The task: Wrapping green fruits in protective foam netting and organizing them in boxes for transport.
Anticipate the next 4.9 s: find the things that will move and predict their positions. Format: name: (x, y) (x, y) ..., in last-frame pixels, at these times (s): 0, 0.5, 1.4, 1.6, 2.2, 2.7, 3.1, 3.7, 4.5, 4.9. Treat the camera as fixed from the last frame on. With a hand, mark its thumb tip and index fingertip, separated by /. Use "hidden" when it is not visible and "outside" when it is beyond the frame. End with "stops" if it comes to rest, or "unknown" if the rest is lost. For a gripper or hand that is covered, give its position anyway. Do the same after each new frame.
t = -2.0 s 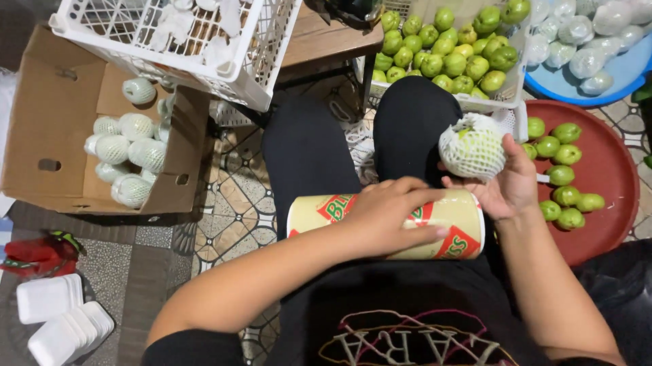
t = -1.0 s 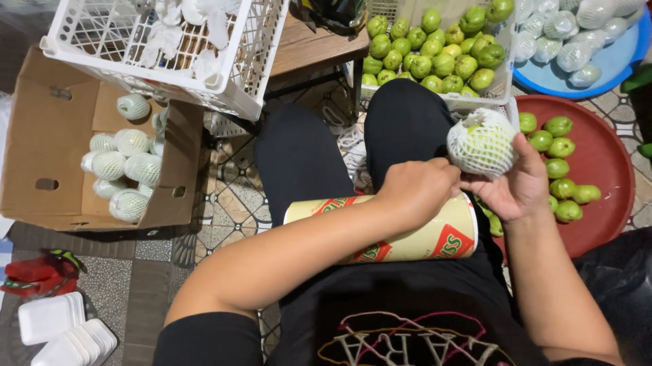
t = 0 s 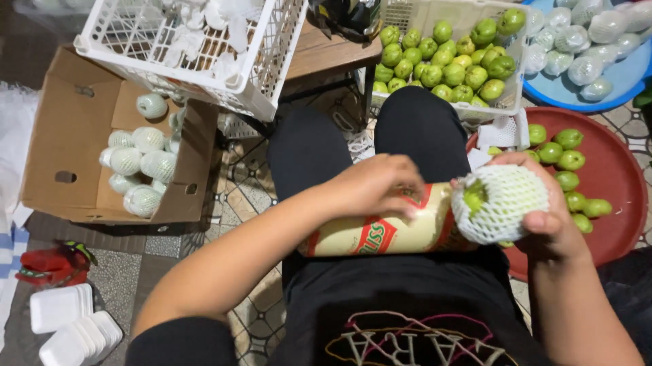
green guava in white foam net: (499, 203) (400, 168) (378, 219) (384, 222) (378, 226) (381, 235) (377, 250) (394, 232) (392, 193) (387, 183)
yellow Bliss cling film roll: (387, 224) (384, 227) (368, 232) (368, 232) (368, 232) (368, 232) (368, 232) (368, 232) (397, 227) (398, 217)
left hand: (422, 209)/(427, 190) (397, 263)/(387, 246) (413, 275)/(440, 270) (389, 163)/(387, 172) (386, 188)/(388, 197) (387, 249)/(390, 176) (375, 214)/(395, 235) (400, 262)/(397, 199) (404, 203)/(397, 173) (399, 189)/(393, 166)
right hand: (524, 219)/(494, 165) (419, 152)/(390, 139) (412, 257)/(384, 246) (411, 220)/(395, 195) (396, 234)/(378, 189) (387, 271)/(370, 229) (390, 300)/(361, 211) (409, 203)/(387, 204) (449, 203)/(455, 172) (484, 226)/(473, 207)

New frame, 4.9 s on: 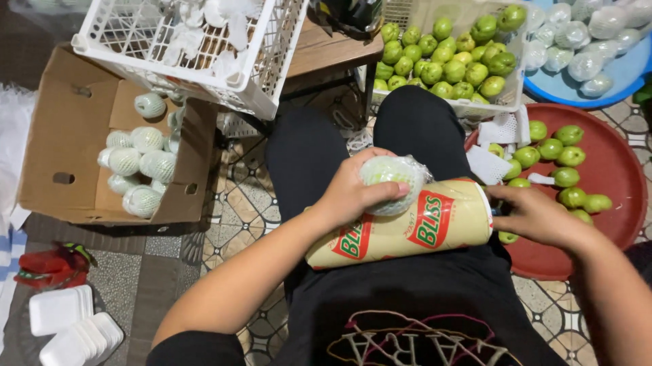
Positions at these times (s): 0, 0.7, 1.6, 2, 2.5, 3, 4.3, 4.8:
green guava in white foam net: (390, 184) (388, 176) (389, 172) (382, 168) (378, 143) (372, 151) (375, 178) (378, 189)
blue utility knife: hidden (558, 232) (440, 196) (484, 209) (525, 221) (516, 206) hidden hidden
left hand: (403, 190)/(396, 166) (405, 198)/(399, 154) (404, 201)/(397, 148) (377, 190)/(379, 115) (347, 128)/(367, 115) (345, 149)/(380, 134) (393, 197)/(375, 149) (396, 212)/(383, 165)
right hand: (487, 225)/(476, 206) (592, 253)/(579, 224) (472, 199)/(451, 187) (401, 178)/(395, 168) (558, 194)/(559, 193) (535, 183)/(534, 184) (399, 210)/(413, 192) (410, 160)/(414, 142)

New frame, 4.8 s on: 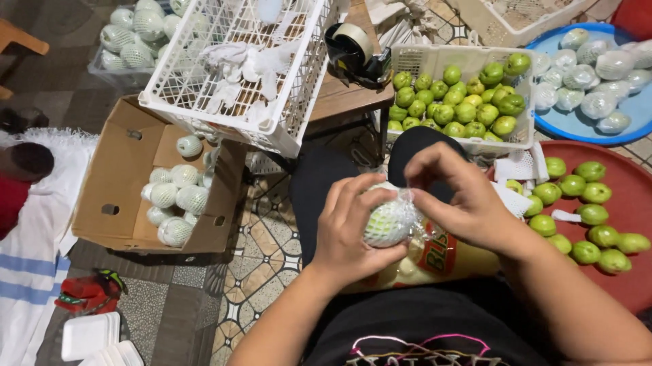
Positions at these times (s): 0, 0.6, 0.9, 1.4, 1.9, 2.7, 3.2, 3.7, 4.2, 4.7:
green guava in white foam net: (386, 216) (382, 198) (380, 201) (388, 223) (400, 243) (407, 201) (424, 217) (412, 200) (340, 167) (348, 163)
left hand: (404, 237)/(389, 194) (399, 221)/(374, 181) (405, 217)/(379, 185) (413, 250)/(391, 191) (396, 229)/(413, 219) (361, 169)/(369, 198) (411, 244)/(390, 254) (420, 246)/(386, 175) (357, 174)/(320, 153) (370, 199)/(329, 150)
right hand: (414, 190)/(417, 174) (424, 188)/(439, 198) (399, 212)/(405, 196) (394, 211)/(404, 219) (385, 249)/(385, 220) (424, 181)/(407, 162) (444, 199)/(415, 221) (423, 201)/(400, 180) (366, 175)/(385, 143) (354, 185)/(369, 186)

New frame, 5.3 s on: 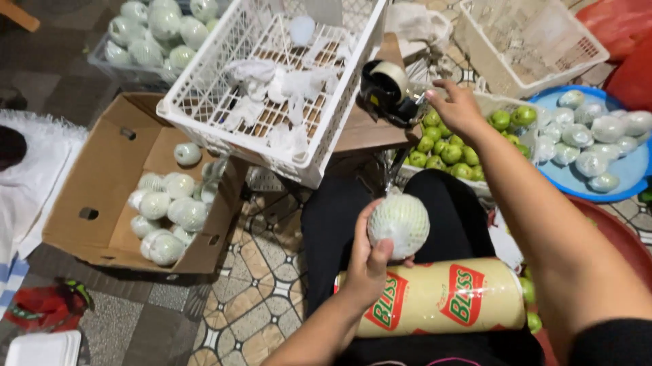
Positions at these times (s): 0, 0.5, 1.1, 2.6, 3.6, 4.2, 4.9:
green guava in white foam net: (398, 226) (390, 227) (376, 219) (372, 214) (402, 249) (407, 250) (408, 259)
left hand: (390, 239)/(382, 205) (381, 241)/(375, 206) (346, 225)/(387, 222) (346, 233)/(353, 196) (422, 277)/(392, 217) (427, 278)/(396, 224) (426, 280)/(404, 235)
right hand: (428, 93)/(431, 88) (415, 93)/(417, 96) (416, 114)/(421, 124) (374, 232)/(355, 204) (435, 279)/(415, 232) (439, 279)/(422, 257) (466, 239)/(489, 228)

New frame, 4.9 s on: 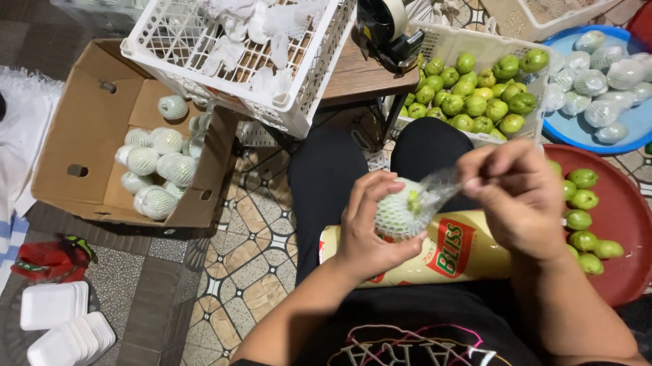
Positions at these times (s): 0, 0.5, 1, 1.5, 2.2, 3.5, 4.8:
green guava in white foam net: (401, 210) (407, 215) (412, 218) (423, 226) (451, 202) (445, 221) (454, 229)
left hand: (420, 232)/(399, 185) (430, 242)/(403, 186) (423, 228)/(418, 226) (429, 220)/(430, 183) (384, 175)/(392, 181) (408, 223)/(395, 222) (437, 224)/(421, 229)
right hand: (466, 189)/(492, 176) (429, 195)/(426, 202) (417, 204)/(404, 199) (427, 207)/(420, 202) (463, 221)/(443, 161) (459, 177)/(410, 219) (473, 214)/(425, 201)

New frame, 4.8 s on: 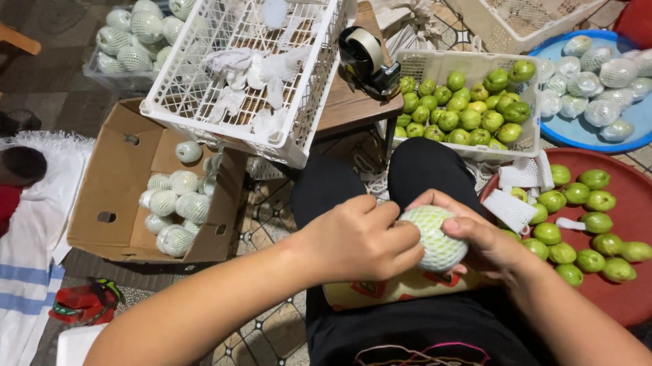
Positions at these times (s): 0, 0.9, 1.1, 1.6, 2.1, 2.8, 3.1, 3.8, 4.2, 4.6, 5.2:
green guava in white foam net: (433, 239) (439, 239) (429, 235) (405, 213) (413, 209) (396, 204) (394, 205) (401, 212) (414, 216) (404, 209) (407, 212)
left hand: (411, 235)/(398, 241) (424, 251)/(417, 200) (410, 229)/(422, 174) (379, 198)/(398, 186) (386, 193)/(406, 184) (363, 193)/(401, 182) (365, 195)/(395, 179) (409, 206)/(398, 186) (411, 214)/(401, 189) (411, 210)/(401, 181) (412, 229)/(407, 187)
right hand: (450, 223)/(411, 215) (463, 248)/(427, 205) (453, 242)/(420, 199) (392, 57)/(395, 65) (394, 62)/(398, 67) (401, 81)/(399, 86) (404, 90)/(406, 92) (417, 166)/(391, 178) (441, 164)/(415, 174) (416, 214)/(389, 182) (418, 218)/(404, 200)

